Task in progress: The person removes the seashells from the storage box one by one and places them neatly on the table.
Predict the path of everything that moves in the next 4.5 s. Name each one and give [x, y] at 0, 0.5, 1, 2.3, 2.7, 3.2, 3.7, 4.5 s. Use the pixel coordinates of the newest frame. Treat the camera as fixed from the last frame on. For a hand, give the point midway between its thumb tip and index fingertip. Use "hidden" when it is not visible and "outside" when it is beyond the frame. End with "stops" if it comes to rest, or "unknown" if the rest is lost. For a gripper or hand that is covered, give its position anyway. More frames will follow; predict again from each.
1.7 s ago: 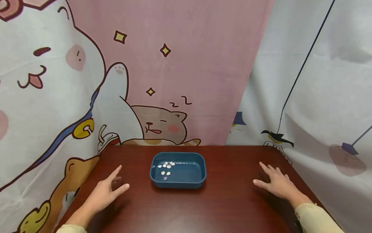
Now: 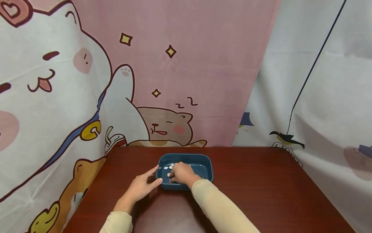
right hand: [173, 181] [174, 182] [175, 181] [228, 163] [232, 170] [231, 173] stops

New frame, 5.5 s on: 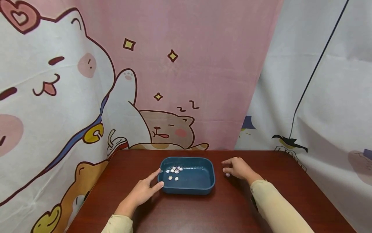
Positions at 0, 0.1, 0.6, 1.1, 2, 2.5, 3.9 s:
small pinkish-white seashell: [177, 179] [177, 179] [177, 179] [178, 180] [182, 183] [182, 182] [233, 176]
right hand: [226, 168] [219, 161] [179, 179] [177, 182] [184, 185] [183, 179] [237, 172]

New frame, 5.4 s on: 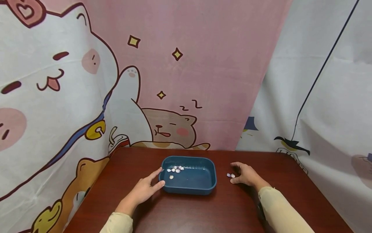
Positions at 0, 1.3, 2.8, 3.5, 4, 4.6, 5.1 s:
small cream seashell: [171, 177] [171, 177] hidden hidden [185, 169] [242, 177] [239, 176]
right hand: [235, 174] [177, 174] [170, 181] [171, 183] [186, 166] [245, 174] [241, 174]

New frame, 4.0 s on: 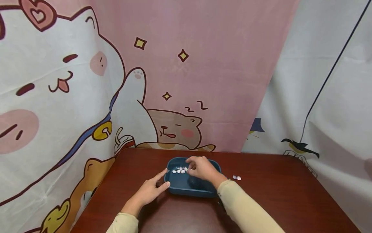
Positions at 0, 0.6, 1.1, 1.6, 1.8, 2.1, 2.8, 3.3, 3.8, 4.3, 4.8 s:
small cream seashell: [190, 170] [248, 179] [245, 178] stops
right hand: [192, 168] [252, 176] [247, 177] [246, 177] [246, 178] [246, 178] [246, 178] [201, 164] [190, 172] [195, 176] [193, 176]

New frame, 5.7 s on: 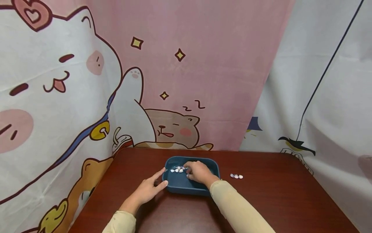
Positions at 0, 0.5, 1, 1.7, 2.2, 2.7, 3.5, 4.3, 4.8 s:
small lavender-white seashell: [188, 175] [219, 161] [251, 175] [245, 176] stops
right hand: [189, 172] [221, 157] [254, 171] [248, 173] [247, 173] [247, 174] [196, 166] [182, 169] [184, 168]

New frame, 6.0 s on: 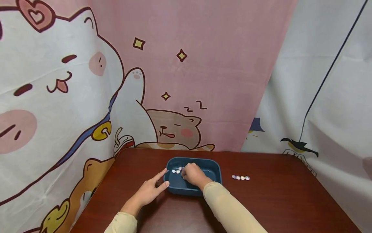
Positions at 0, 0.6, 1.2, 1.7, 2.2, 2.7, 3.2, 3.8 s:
small white seashell: hidden [187, 174] [249, 169] [255, 178] stops
right hand: [186, 177] [188, 170] [253, 165] [259, 175] [256, 174] [256, 174] [255, 175] [200, 165]

